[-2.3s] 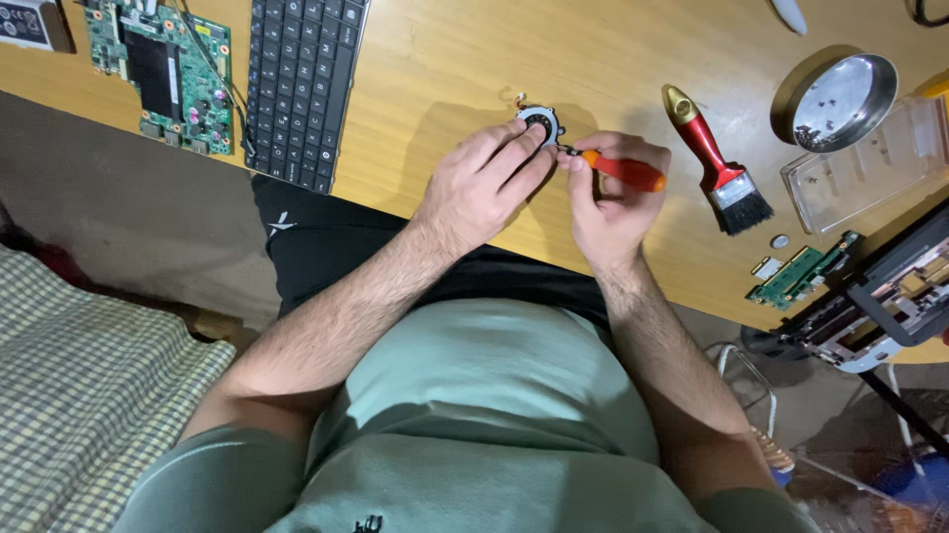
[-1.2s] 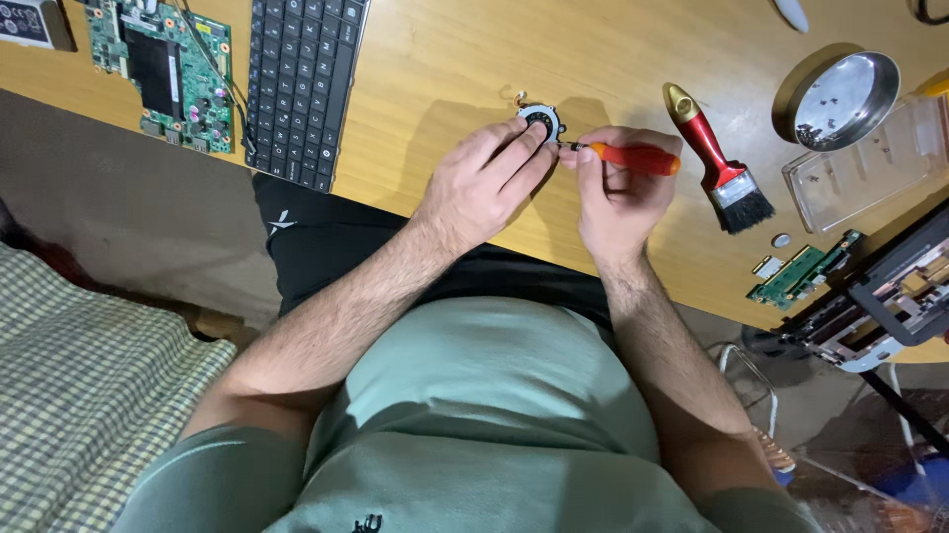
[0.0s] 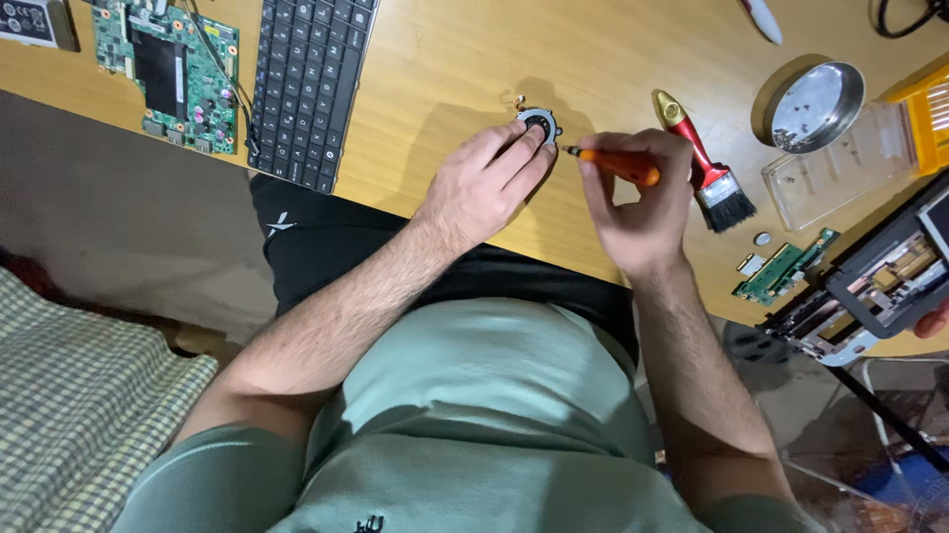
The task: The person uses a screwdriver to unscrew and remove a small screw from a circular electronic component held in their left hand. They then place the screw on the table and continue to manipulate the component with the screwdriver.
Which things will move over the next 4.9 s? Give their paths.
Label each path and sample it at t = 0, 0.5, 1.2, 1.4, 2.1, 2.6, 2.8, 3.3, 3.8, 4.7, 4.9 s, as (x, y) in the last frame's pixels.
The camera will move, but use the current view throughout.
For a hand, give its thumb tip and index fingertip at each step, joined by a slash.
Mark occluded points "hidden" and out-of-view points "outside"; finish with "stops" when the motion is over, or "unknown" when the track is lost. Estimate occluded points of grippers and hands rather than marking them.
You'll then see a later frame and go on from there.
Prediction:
orange-handled screwdriver: (612, 161) (602, 161) (569, 157) (558, 153) (574, 152) (558, 150) (559, 151) (569, 151) stops
left hand: (541, 169)/(554, 145) (539, 167)/(554, 147) (540, 159)/(550, 147) (538, 159)/(549, 144) (537, 158)/(546, 146) (530, 150)/(542, 135) (540, 161)/(549, 148) (545, 163)/(547, 156) (550, 161)/(550, 155) (558, 165)/(554, 144) (546, 162)/(548, 150)
right hand: (577, 157)/(621, 148) (575, 154)/(609, 151) (578, 161)/(594, 161) (567, 156)/(598, 164) (578, 156)/(605, 153) (587, 154)/(588, 162) (587, 154)/(589, 164) (586, 156)/(609, 165) (575, 157)/(595, 166) (573, 161)/(603, 161) (577, 167)/(600, 169)

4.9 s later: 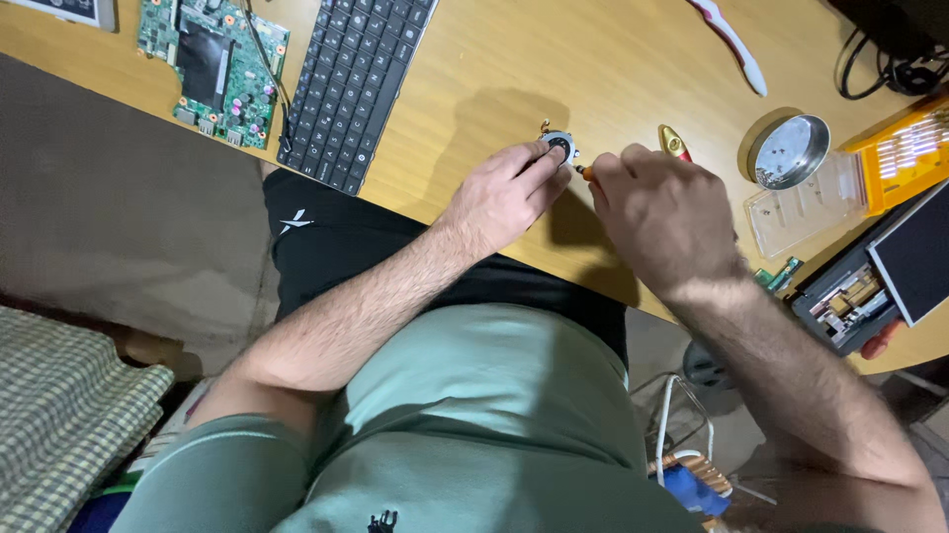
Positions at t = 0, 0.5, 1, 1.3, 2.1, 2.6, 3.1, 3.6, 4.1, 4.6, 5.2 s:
orange-handled screwdriver: (590, 175) (585, 171) (590, 175) (609, 183) (607, 181) (609, 178) (605, 177) (584, 170) (590, 166) (580, 170) (579, 169)
right hand: (597, 184)/(616, 187) (605, 177)/(625, 193) (603, 188)/(609, 185) (609, 183)/(613, 178) (602, 184)/(605, 177) (604, 180)/(608, 177) (606, 173)/(616, 183) (588, 166)/(600, 181) (589, 165)/(591, 163) (582, 164)/(589, 165) (591, 166)/(610, 178)

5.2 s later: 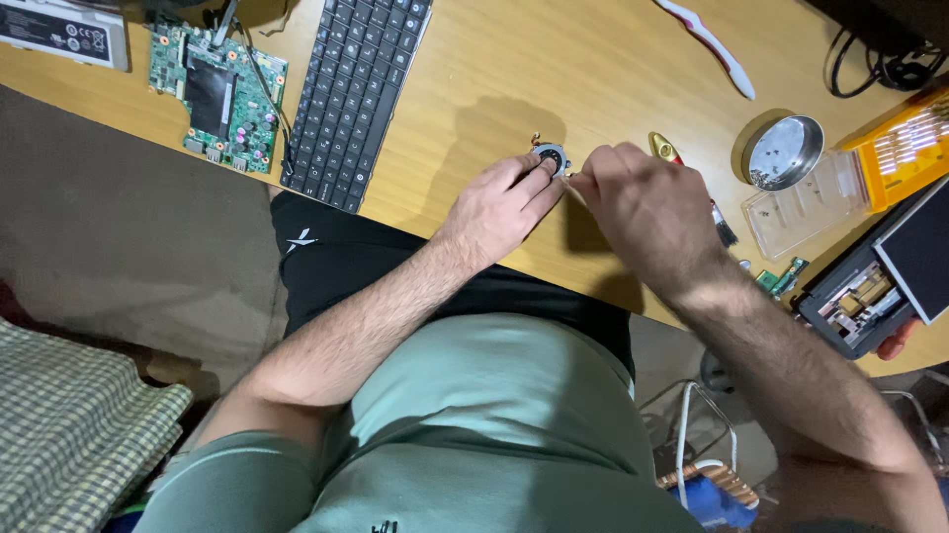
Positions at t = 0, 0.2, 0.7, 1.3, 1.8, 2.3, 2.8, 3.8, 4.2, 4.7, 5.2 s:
orange-handled screwdriver: (571, 179) (572, 179) (584, 180) (585, 182) (589, 181) (593, 185) (591, 187) (585, 179) (589, 185) stops

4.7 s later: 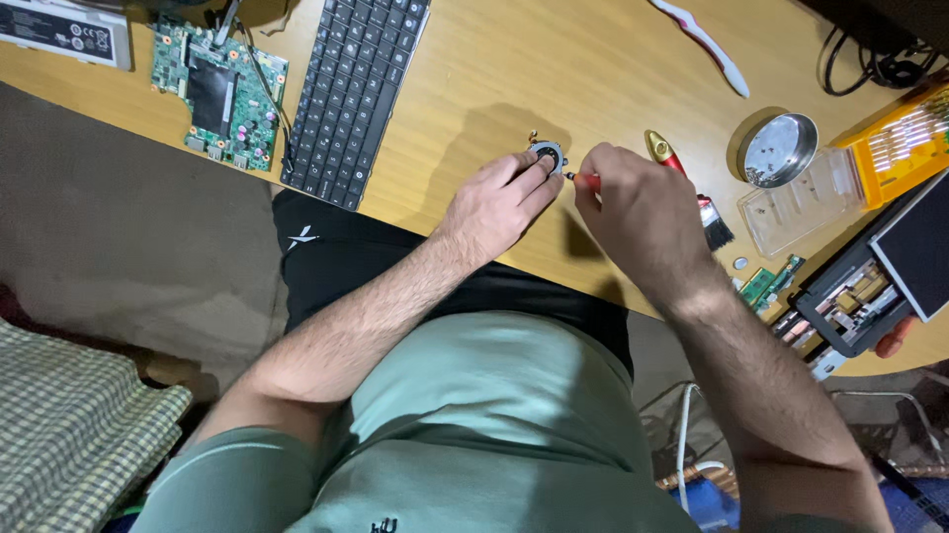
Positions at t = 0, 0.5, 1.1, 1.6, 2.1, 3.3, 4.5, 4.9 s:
orange-handled screwdriver: (590, 181) (587, 184) (595, 186) (599, 267) (621, 230) (603, 200) (585, 172) (585, 175)
right hand: (590, 178)/(600, 186) (588, 183)/(593, 185) (604, 172)/(615, 199) (586, 253)/(587, 252) (607, 227)/(611, 208) (598, 198)/(590, 190) (584, 167)/(596, 177) (586, 173)/(596, 175)

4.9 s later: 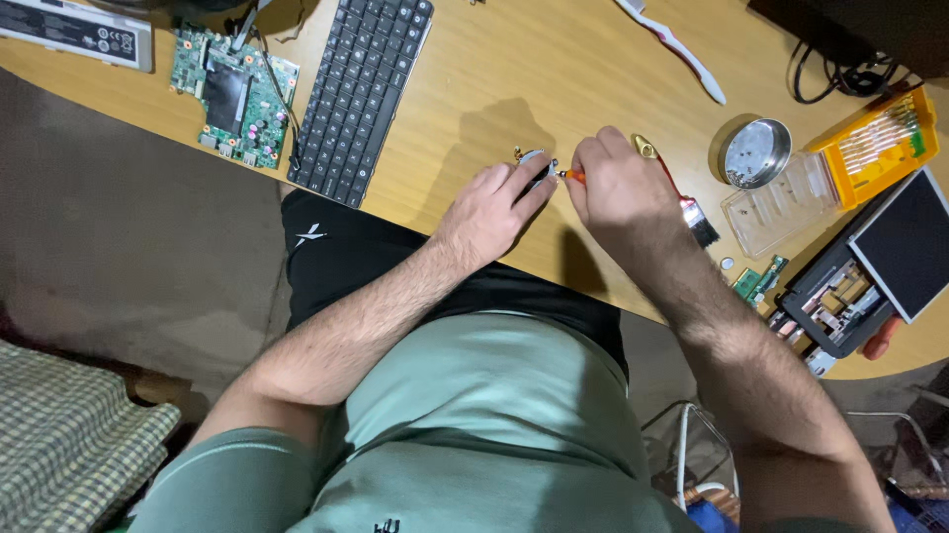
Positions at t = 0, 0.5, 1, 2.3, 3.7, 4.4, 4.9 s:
orange-handled screwdriver: (577, 176) (589, 214) (601, 250) (689, 167) (720, 170) (733, 163) (734, 164)
left hand: (541, 196)/(551, 181) (542, 196)/(551, 180) (542, 200)/(560, 176) (537, 195)/(563, 178) (650, 166)/(649, 145) (658, 105)/(652, 95) (651, 76)/(651, 85)
right hand: (578, 174)/(587, 175) (567, 172)/(593, 181) (593, 241)/(595, 246) (677, 158)/(693, 156) (716, 162)/(727, 160) (728, 155)/(735, 155) (728, 156)/(736, 157)

